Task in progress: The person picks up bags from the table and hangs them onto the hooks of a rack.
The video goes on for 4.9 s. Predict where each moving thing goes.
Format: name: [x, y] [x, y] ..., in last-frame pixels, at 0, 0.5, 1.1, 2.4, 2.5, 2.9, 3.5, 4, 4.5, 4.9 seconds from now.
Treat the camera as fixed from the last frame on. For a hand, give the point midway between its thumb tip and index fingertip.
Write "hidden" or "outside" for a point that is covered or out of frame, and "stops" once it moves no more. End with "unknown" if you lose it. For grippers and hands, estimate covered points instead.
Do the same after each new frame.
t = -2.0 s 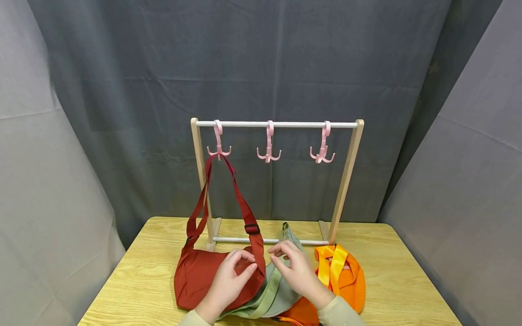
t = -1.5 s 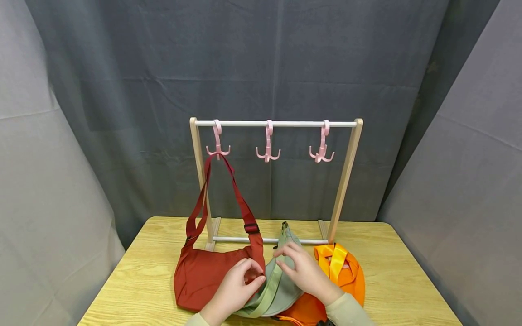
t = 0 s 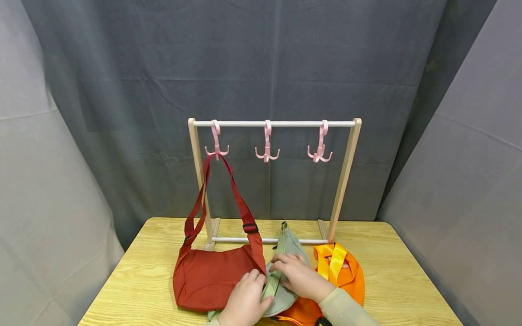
left hand: [278, 289] [277, 292] [277, 296] [279, 292] [279, 292] [276, 284] [274, 276] [273, 271] [272, 266] [272, 261]
right hand: [282, 275] [284, 276] [282, 277] [283, 273] [283, 272] [284, 268] [285, 263] [286, 258] [286, 254] [288, 250]

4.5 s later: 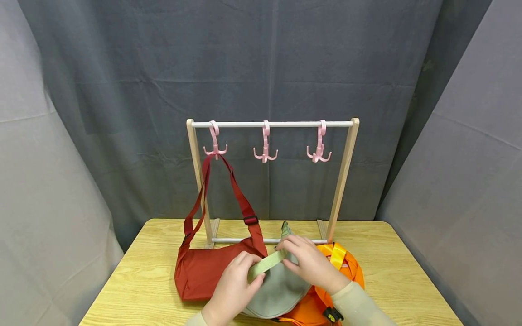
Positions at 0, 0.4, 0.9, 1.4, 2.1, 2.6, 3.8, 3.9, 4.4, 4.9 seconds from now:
left hand: [271, 265] [271, 261] [270, 258] [269, 255] [269, 248] [267, 244] [264, 239] [264, 237] [263, 229] [263, 219]
right hand: [286, 253] [287, 250] [289, 249] [290, 244] [293, 237] [292, 232] [293, 228] [293, 226] [292, 220] [291, 211]

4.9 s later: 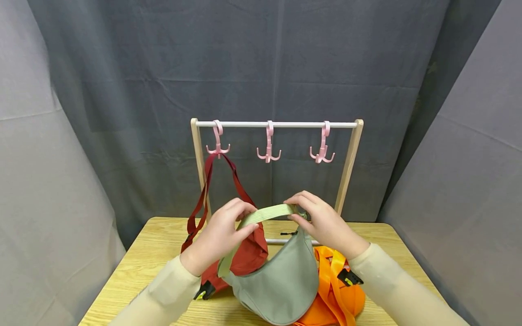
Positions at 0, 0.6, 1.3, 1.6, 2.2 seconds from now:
left hand: [266, 219] [266, 207] [265, 198] [264, 192] [265, 181]
right hand: [294, 211] [295, 200] [295, 190] [296, 184] [299, 174]

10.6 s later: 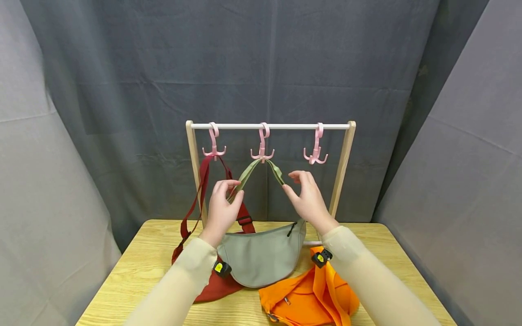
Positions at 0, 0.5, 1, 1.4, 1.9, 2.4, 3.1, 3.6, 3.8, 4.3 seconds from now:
left hand: [250, 186] [254, 199] [255, 210] [258, 219] [267, 235] [271, 248] [278, 258] [281, 264] [282, 266] [287, 269]
right hand: [293, 181] [296, 193] [297, 205] [298, 214] [294, 232] [296, 246] [303, 257] [307, 263] [309, 265] [314, 267]

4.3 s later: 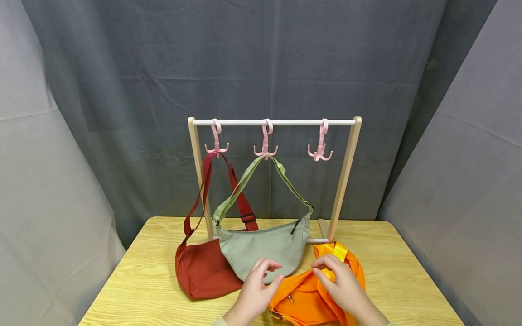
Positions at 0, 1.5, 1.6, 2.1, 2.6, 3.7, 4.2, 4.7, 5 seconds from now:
left hand: [291, 268] [316, 307] [319, 313] outside outside unknown
right hand: [318, 265] [335, 270] [335, 271] [334, 271] [333, 272] [331, 274] [331, 275] [336, 271] [342, 267]

